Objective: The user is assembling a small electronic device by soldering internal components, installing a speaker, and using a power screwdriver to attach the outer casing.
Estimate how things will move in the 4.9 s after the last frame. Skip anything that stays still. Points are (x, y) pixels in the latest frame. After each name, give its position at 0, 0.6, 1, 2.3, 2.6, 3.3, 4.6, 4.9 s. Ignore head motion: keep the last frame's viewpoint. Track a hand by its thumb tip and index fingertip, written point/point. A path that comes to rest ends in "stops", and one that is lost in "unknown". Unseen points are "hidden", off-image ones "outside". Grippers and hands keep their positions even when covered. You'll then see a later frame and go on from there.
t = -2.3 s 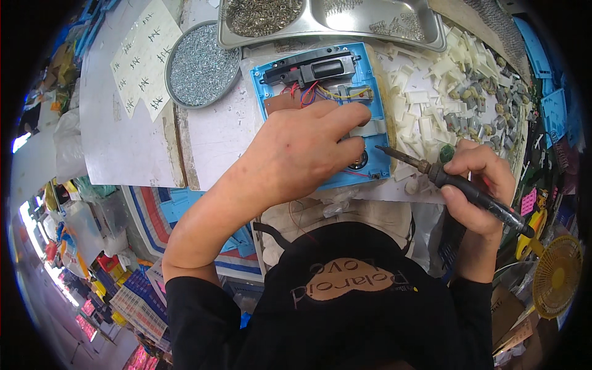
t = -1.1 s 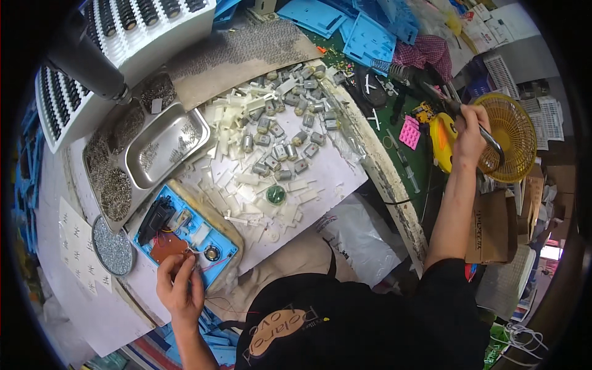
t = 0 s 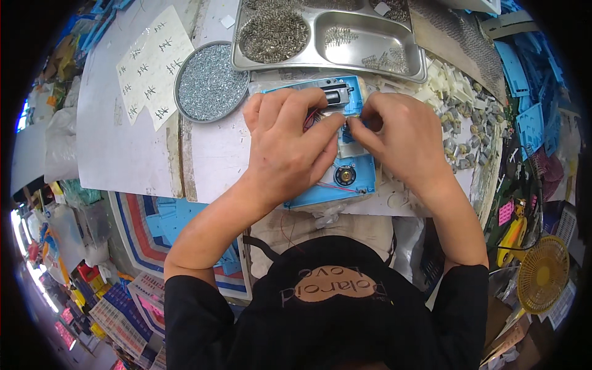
blue plastic back cover: hidden hidden hidden hidden hidden hidden (526, 71) (545, 99)
left hand: (327, 139)/(339, 119) (330, 138)/(342, 120) (303, 117)/(308, 93) (322, 131)/(333, 114) (325, 130)/(336, 114) (327, 142)/(333, 130) (330, 122)/(340, 111) (337, 115)/(337, 105)
right hand: (356, 122)/(374, 121) (362, 119)/(368, 114) (366, 118)/(378, 123) (365, 135)/(366, 121) (363, 132)/(363, 117) (367, 122)/(373, 118) (539, 71)/(549, 82) (562, 124)/(569, 124)

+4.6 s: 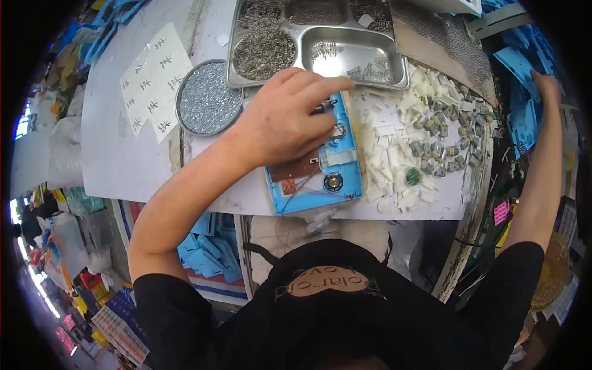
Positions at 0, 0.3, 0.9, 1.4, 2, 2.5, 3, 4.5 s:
blue plastic back cover: (520, 70) (538, 96) (391, 127) (320, 141) (313, 148) stops
left hand: (321, 132)/(329, 122) (327, 126)/(326, 116) (298, 100)/(307, 71) (301, 163)/(265, 111) (300, 180)/(265, 131) (294, 187)/(261, 142) (289, 198)/(266, 149) (214, 130)/(212, 128)
right hand: (532, 68)/(543, 78) (556, 120)/(564, 119) (450, 138)/(462, 101) (369, 174)/(381, 127) (359, 172)/(351, 139) (360, 176)/(342, 135) (363, 187)/(341, 141) unknown

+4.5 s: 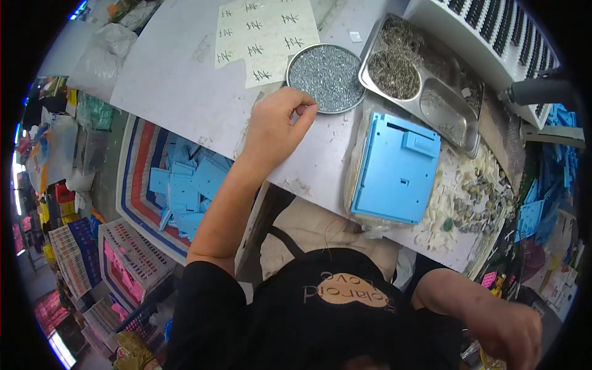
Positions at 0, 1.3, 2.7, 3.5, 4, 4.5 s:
gray electric screwdriver: (548, 91) (548, 91) (548, 91) hidden hidden (516, 124)
left hand: (314, 110)/(310, 106) (313, 84)/(308, 80) (368, 142)/(361, 137) (401, 164)/(413, 154) (309, 85)/(306, 77) (305, 69)/(296, 72)

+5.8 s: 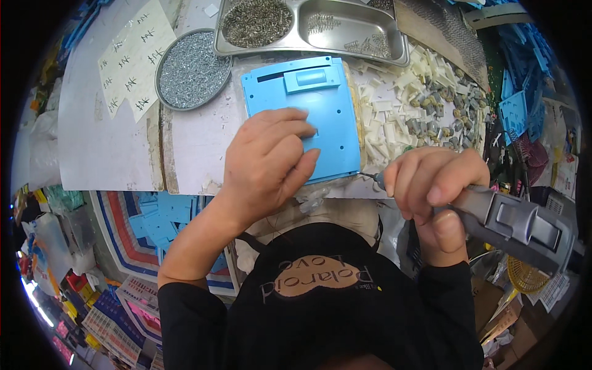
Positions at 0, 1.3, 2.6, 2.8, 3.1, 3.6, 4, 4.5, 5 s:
gray electric screwdriver: (490, 215) (494, 91) (381, 37) outside outside (342, 0) (344, 26) (351, 18) (334, 20)
left hand: (307, 147)/(293, 155) (312, 158)/(295, 167) (254, 128)/(248, 106) (190, 85)/(184, 76) (198, 73)/(192, 80) (236, 123)/(226, 117) (249, 125)/(238, 115) (253, 131)/(243, 121) (263, 135)/(251, 120)
right hand: (425, 233)/(438, 195) (399, 84)/(414, 74) (211, 54)/(199, 41) outside/(210, 1) (207, 28)/(224, 28) (203, 37)/(235, 38) (199, 71)/(224, 61) (219, 36)/(223, 24) (209, 70)/(229, 42)

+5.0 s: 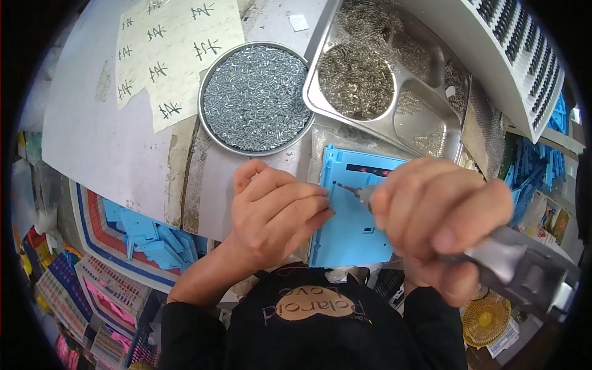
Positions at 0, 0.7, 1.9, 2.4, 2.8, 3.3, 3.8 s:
gray electric screwdriver: (486, 252) (474, 358) (481, 338) (453, 363) (427, 341) (410, 343) outside
left hand: (321, 212)/(320, 201) (333, 231)/(333, 225) (336, 227)/(335, 222) (332, 244)/(333, 239) (253, 103)/(244, 96) (303, 207)/(295, 203) (320, 260)/(317, 263)
right hand: (435, 304)/(437, 245) outside/(466, 343) (467, 349)/(469, 307) outside/(440, 344) (360, 342)/(373, 294) (340, 337)/(355, 314) outside

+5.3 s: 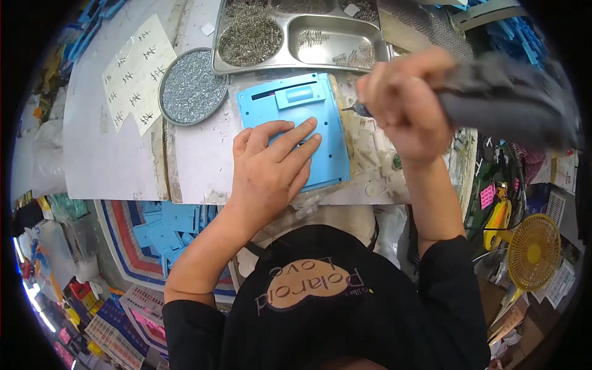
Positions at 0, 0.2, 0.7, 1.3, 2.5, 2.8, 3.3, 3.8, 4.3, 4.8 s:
blue plastic back cover: (298, 129) (298, 129) (296, 133) (164, 241) hidden hidden hidden hidden hidden hidden
gray electric screwdriver: (467, 100) (456, 90) (496, 150) (526, 95) hidden hidden hidden hidden hidden hidden
blue device housing with circuit board: hidden hidden hidden hidden (165, 10) (267, 149) (296, 132) (300, 129) stops
left hand: (303, 161)/(315, 138) (306, 160)/(319, 137) (287, 106)/(281, 81) (155, 245)/(154, 261) (167, 70)/(154, 60) (293, 245)/(285, 231) (277, 199)/(279, 188) (275, 193)/(270, 168) (299, 210)/(284, 196) (298, 210)/(278, 201)
right hand: (405, 84)/(399, 88) (374, 76)/(369, 75) (439, 140)/(419, 117) (492, 74)/(482, 59) (329, 128)/(314, 74) (318, 127)/(287, 129) (327, 114)/(346, 121) (344, 148)/(349, 139) (304, 198)/(290, 182) (288, 198)/(269, 181)

